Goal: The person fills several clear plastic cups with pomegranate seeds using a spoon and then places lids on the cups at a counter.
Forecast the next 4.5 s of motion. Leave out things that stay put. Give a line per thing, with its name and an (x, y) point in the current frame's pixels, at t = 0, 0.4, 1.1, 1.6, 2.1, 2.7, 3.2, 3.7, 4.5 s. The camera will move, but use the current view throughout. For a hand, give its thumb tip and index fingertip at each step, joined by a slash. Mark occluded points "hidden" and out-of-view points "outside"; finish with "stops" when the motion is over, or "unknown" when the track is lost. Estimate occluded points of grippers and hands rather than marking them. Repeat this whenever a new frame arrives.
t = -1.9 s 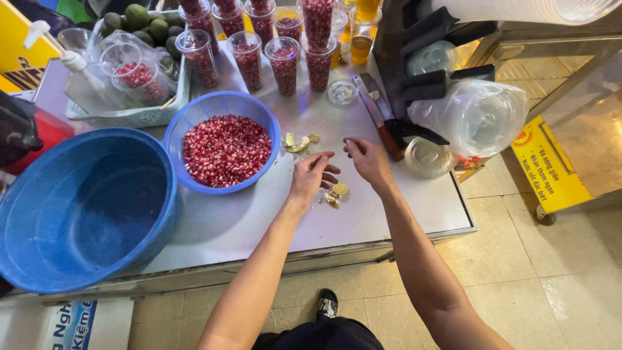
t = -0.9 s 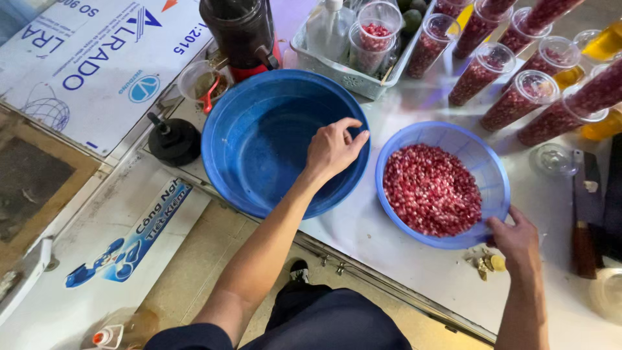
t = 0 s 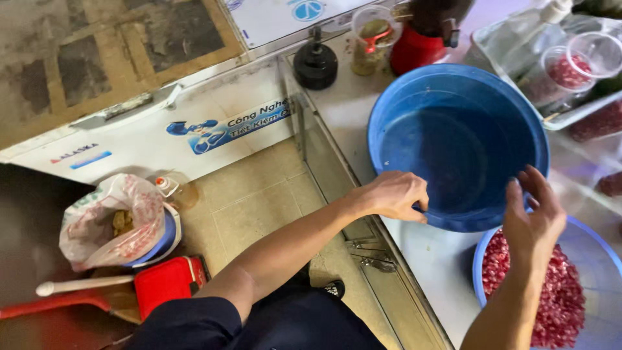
large blue plastic basin: (457, 147) (427, 143) (425, 156) (409, 149) (411, 139) stops
perforated metal spoon: hidden hidden (370, 111) (337, 96) (551, 227) outside (605, 297) (591, 313) outside
clear plastic cup: (578, 66) (578, 66) (578, 66) (578, 66) (578, 66) (543, 71) (558, 60) (580, 135) (570, 252)
left hand: (418, 222)/(419, 210) (323, 106)/(326, 107) (370, 129)/(357, 128) (327, 116)/(318, 125) (547, 253)/(538, 257) (566, 101)/(538, 48) (597, 75)/(581, 35) outside (575, 278)/(618, 237)
right hand: (514, 181)/(531, 165) (358, 197)/(369, 179) (375, 183)/(384, 169) (336, 183)/(348, 160) (546, 278)/(572, 271) (613, 344)/outside (583, 313)/(597, 307) outside/(612, 327) outside

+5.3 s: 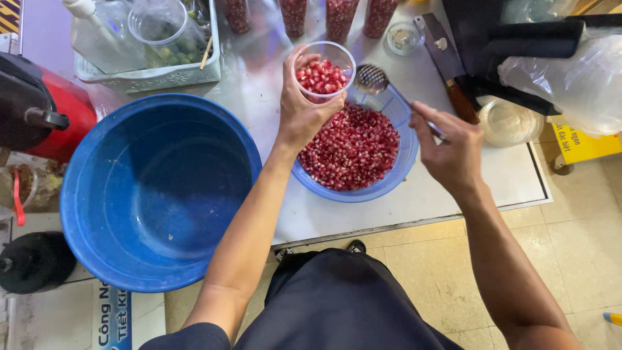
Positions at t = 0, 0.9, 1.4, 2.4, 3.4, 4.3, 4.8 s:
perforated metal spoon: (398, 98) (404, 104) (439, 80) (373, 142) stops
clear plastic cup: (322, 78) (324, 88) (339, 89) (386, 82) (377, 39) (398, 23) (396, 31)
clear plastic lid: (403, 38) (403, 38) (403, 38) (403, 38) (403, 38) (428, 93) (451, 103)
left hand: (345, 97)/(305, 43) (344, 106)/(311, 60) (358, 110)/(330, 61) (404, 101)/(381, 46) (399, 52)/(368, 8) (416, 37)/outside (403, 48)/(364, 0)
right hand: (415, 118)/(415, 102) (435, 114)/(428, 109) (485, 104)/(471, 92) (415, 154)/(411, 146) (438, 52)/(441, 47) (452, 82)/(447, 83) (471, 94)/(470, 97)

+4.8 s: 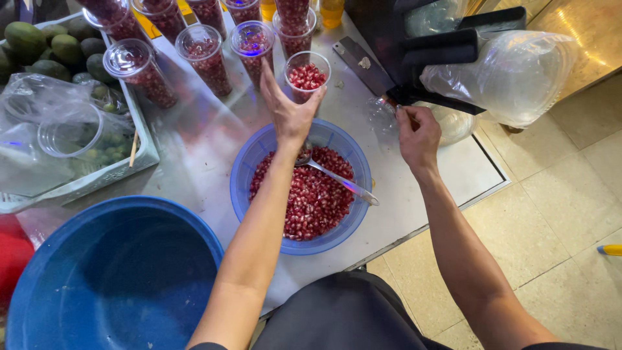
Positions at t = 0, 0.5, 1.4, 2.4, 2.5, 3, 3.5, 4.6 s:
clear plastic cup: (306, 78) (307, 86) (307, 86) (282, 78) (268, 71) (58, 33) (74, 12) (68, 5)
clear plastic lid: (386, 117) (374, 115) (362, 100) (278, 69) (266, 57) (32, 12) outside outside
left hand: (320, 88)/(264, 58) (384, 128)/(365, 92) (333, 110)/(349, 134) (299, 100)/(278, 80) (290, 93)/(255, 67) (115, 45)/(51, 38) (116, 41)/(54, 20) (108, 41)/(34, 23)
right hand: (399, 110)/(399, 112) (387, 132)/(383, 132) (364, 98)/(361, 62) (270, 91)/(270, 51) (255, 80)/(255, 35) (181, 79)/(192, 81) (146, 106)/(160, 68) (184, 88)/(207, 64)

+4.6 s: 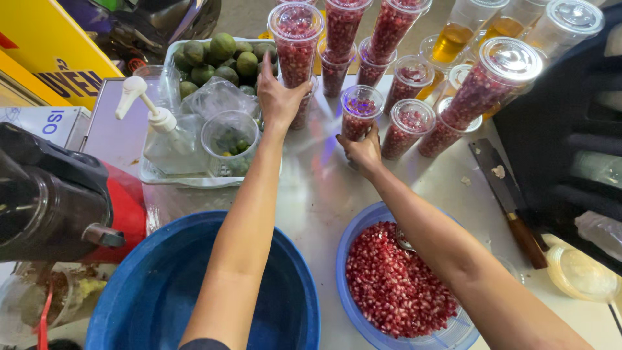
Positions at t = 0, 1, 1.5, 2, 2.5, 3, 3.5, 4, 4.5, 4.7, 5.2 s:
perforated metal spoon: (406, 241) (406, 241) (413, 270) (427, 242) (429, 226) (451, 241) (461, 241) (472, 235) (449, 217) (463, 234) (419, 231)
clear plastic cup: (295, 47) (328, 74) (328, 74) (328, 74) hidden hidden hidden hidden hidden hidden hidden
clear plastic cup: hidden hidden hidden hidden (451, 227) (377, 227) (344, 238) (376, 250) (399, 240) (373, 240) (360, 248)
clear plastic lid: (295, 22) (315, 34) (315, 34) (315, 34) hidden hidden hidden hidden hidden hidden hidden
lidded cup of pomegranate seeds: (360, 114) (337, 114) stops
left hand: (310, 84)/(266, 53) (506, 187)/(501, 178) outside outside (435, 209)/(425, 206) (353, 228)/(356, 197) (362, 267)/(377, 223) (396, 278)/(407, 229) (420, 267)/(399, 206) (398, 257)/(369, 198) (384, 260)/(358, 202)
right hand: (339, 137)/(365, 122) (491, 215)/(485, 204) (506, 336)/(506, 318) (512, 323)/(511, 308) (489, 325)/(483, 306) (491, 309)/(485, 299) (525, 299)/(504, 292) (566, 310)/(544, 301) outside (506, 330)/(505, 315) (463, 294)/(453, 282)

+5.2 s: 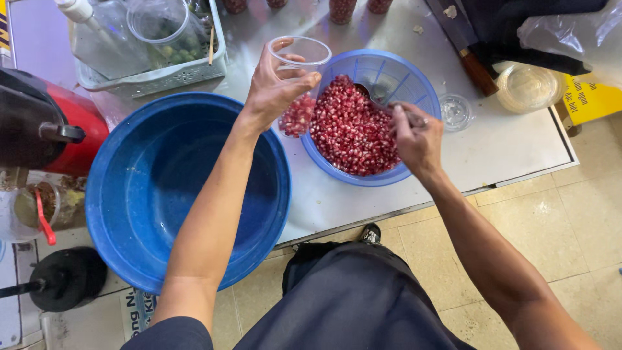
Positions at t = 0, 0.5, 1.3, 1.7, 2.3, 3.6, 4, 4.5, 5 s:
perforated metal spoon: (381, 106) (421, 95) (402, 106) (388, 117) (429, 95) (420, 123) (448, 93) (431, 68) (396, 117)
clear plastic cup: (298, 82) (325, 98) (310, 63) (307, 69) (323, 88) (313, 70) (334, 79) (376, 62) (330, 63)
left hand: (318, 81)/(290, 40) (345, 117)/(327, 73) (334, 88)/(298, 28) (331, 89)/(292, 34) (339, 116)/(323, 59) (335, 93)/(299, 36) (347, 109)/(329, 47) (395, 90)/(365, 24) (354, 88)/(319, 28)
right hand: (400, 109)/(393, 105) (467, 84)/(451, 86) (402, 120)/(401, 107) (408, 114)/(400, 115) (477, 82)/(459, 85) (443, 109)/(427, 115) (498, 78)/(479, 82) (454, 121)/(455, 104) (402, 132)/(400, 120)

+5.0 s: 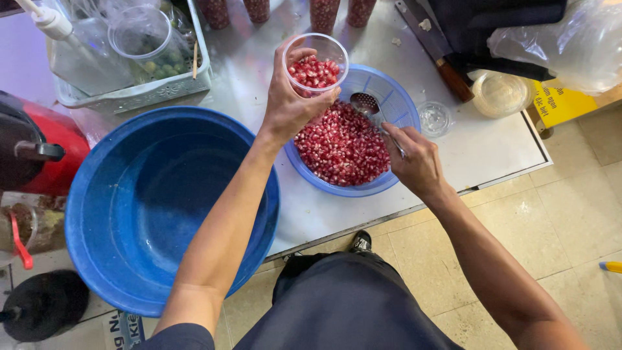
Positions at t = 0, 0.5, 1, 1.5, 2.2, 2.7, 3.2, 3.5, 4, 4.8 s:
perforated metal spoon: (380, 122) (408, 109) (433, 78) (422, 99) (392, 131) stops
clear plastic cup: (314, 72) (316, 77) (361, 76) (344, 82) (392, 70) (425, 31) (435, 38) (443, 44) (452, 42) (452, 42)
clear plastic lid: (431, 119) (431, 119) (431, 119) (443, 111) (451, 105) (452, 106) (470, 107) (466, 91) (493, 73) (499, 65)
left hand: (338, 95)/(302, 38) (338, 101)/(307, 45) (378, 107)/(352, 46) (362, 112)/(337, 49) (412, 95)/(387, 38) (448, 52)/outside (448, 60)/(433, 7) (445, 71)/(445, 8) (484, 65)/(493, 65) (475, 67)/(491, 72)
right hand: (386, 136)/(384, 125) (445, 104)/(431, 103) (477, 95)/(464, 83) (455, 101)/(444, 96) (456, 111)/(470, 104) (473, 104)/(475, 107) (498, 91)/(492, 91) (497, 76)/(492, 73) (520, 71)/(533, 62) (496, 69)/(484, 68)

